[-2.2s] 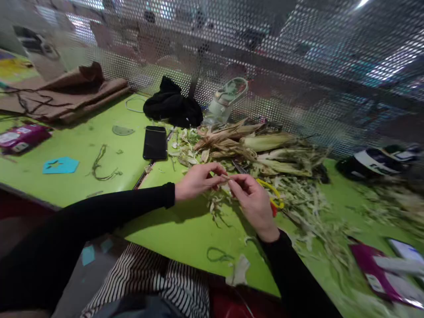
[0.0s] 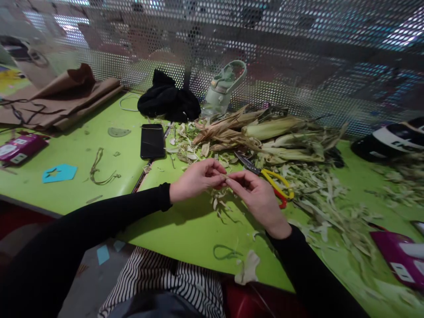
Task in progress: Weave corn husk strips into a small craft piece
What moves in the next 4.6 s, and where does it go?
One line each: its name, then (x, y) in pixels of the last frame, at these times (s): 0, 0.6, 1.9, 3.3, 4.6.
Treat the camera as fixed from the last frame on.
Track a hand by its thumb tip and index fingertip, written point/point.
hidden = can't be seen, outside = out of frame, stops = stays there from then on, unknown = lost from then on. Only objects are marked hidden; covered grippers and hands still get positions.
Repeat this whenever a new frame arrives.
left hand: (226, 177)/(222, 174) (226, 180)/(220, 178) (228, 182)/(224, 182) (228, 183)/(223, 181) (229, 185)/(226, 187)

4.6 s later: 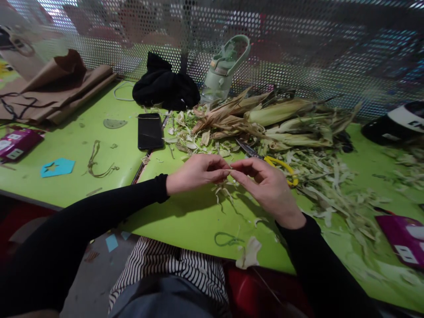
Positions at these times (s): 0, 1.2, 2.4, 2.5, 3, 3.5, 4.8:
small woven corn husk piece: (227, 171) (221, 151) (190, 109) (188, 107) (188, 107) (202, 120) (201, 126)
thin pale corn husk strip: hidden hidden hidden hidden (189, 144) (217, 158) (283, 165)
wide pale corn husk scrap: (250, 253) (247, 258) (225, 190) stops
green string loop: (227, 239) (219, 234) hidden hidden hidden hidden hidden
left hand: (231, 173)/(227, 176) (222, 147)/(217, 152) (189, 111)/(190, 115) (186, 108)/(188, 111) (186, 107)/(188, 110) (202, 122)/(200, 126) (203, 127)/(198, 130)
right hand: (230, 171)/(229, 169) (219, 231)/(224, 235) (229, 164)/(228, 163) (228, 151)/(228, 152) (190, 148)/(193, 149) (212, 152)/(220, 152) (281, 165)/(282, 165)

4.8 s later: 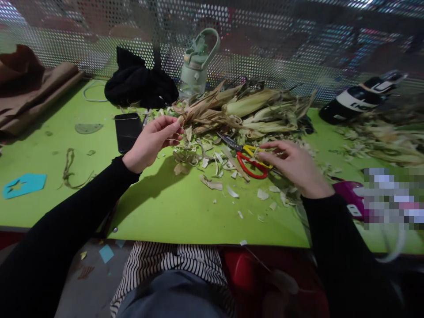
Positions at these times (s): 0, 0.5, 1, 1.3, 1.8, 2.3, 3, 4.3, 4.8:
small woven corn husk piece: (181, 122) (210, 154) (210, 155) (212, 155) (213, 160) (210, 164) (212, 165) (210, 168) (209, 168)
thin pale corn husk strip: (260, 151) (225, 156) (217, 150) (217, 150) hidden hidden hidden hidden hidden
left hand: (182, 123)/(178, 126) (210, 154)/(207, 157) (209, 156)/(207, 159) (209, 155)/(208, 158) (213, 161)/(209, 165) (209, 174)/(211, 169) (206, 168)/(200, 168) (208, 172)/(208, 168) (205, 171)/(206, 170)
right hand: (258, 151)/(259, 150) (221, 160)/(222, 156) (214, 158)/(213, 159) (216, 156)/(214, 157) (211, 165)/(212, 155) (215, 163)/(214, 164) (218, 162)/(219, 165) (212, 169)/(212, 171) (212, 171)/(212, 173)

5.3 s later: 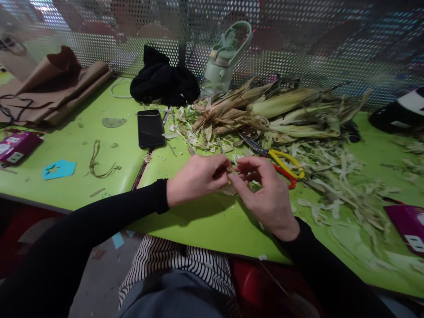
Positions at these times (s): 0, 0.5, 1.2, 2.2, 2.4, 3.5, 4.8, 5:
small woven corn husk piece: (229, 170) (225, 176) (229, 173) (224, 183) (225, 183) (227, 183) (230, 179) (228, 182)
left hand: (223, 173)/(223, 173) (219, 182)/(230, 163) (225, 176)/(226, 177) (222, 189)/(220, 191) (222, 187)/(220, 187) (226, 187)/(224, 188) (229, 184)/(226, 189) (232, 188)/(226, 189)
right hand: (230, 174)/(235, 163) (229, 179)/(226, 175) (234, 180)/(228, 173) (232, 188)/(221, 186) (229, 184)/(224, 182) (231, 183)/(231, 182) (230, 177)/(231, 177) (229, 178)/(229, 178)

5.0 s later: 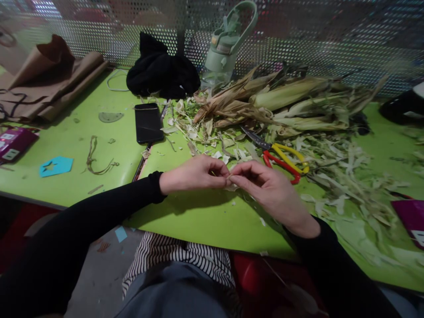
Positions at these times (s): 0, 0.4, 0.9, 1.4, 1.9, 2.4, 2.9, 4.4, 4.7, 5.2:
small woven corn husk piece: (229, 178) (233, 166) (232, 166) (232, 167) (231, 166) (231, 167) (233, 171) (243, 173) (239, 171) (239, 171)
left hand: (233, 184)/(228, 185) (234, 165)/(229, 167) (231, 166)/(228, 166) (230, 167)/(229, 164) (229, 168)/(229, 164) (231, 165)/(229, 163) (230, 169)/(228, 168) (241, 178)/(239, 174) (238, 175)/(231, 173) (241, 177)/(237, 173)
right hand: (230, 174)/(231, 174) (231, 173)/(234, 182) (231, 169)/(233, 175) (233, 173)/(229, 180) (230, 172)/(230, 176) (227, 170)/(231, 169) (231, 173)/(235, 172) (243, 171)/(246, 171) (238, 172)/(242, 172) (243, 167)/(244, 171)

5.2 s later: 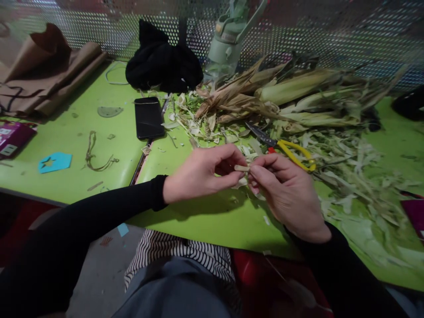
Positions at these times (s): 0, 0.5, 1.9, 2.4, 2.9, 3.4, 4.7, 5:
small woven corn husk piece: (244, 169) (244, 171) (269, 150) (259, 155) (258, 155) (239, 171) (253, 165) (255, 169)
left hand: (246, 175)/(242, 171) (242, 175)/(240, 174) (192, 126)/(192, 132) (218, 155)/(234, 148) (194, 129)/(194, 134) (213, 160)/(209, 170) (242, 171)/(231, 161) (236, 165)/(228, 155)
right hand: (248, 164)/(248, 168) (245, 172)/(247, 169) (270, 153)/(280, 154) (264, 152)/(270, 152) (264, 152)/(268, 151) (246, 165)/(251, 164) (258, 168)/(267, 168) (266, 172)/(271, 172)

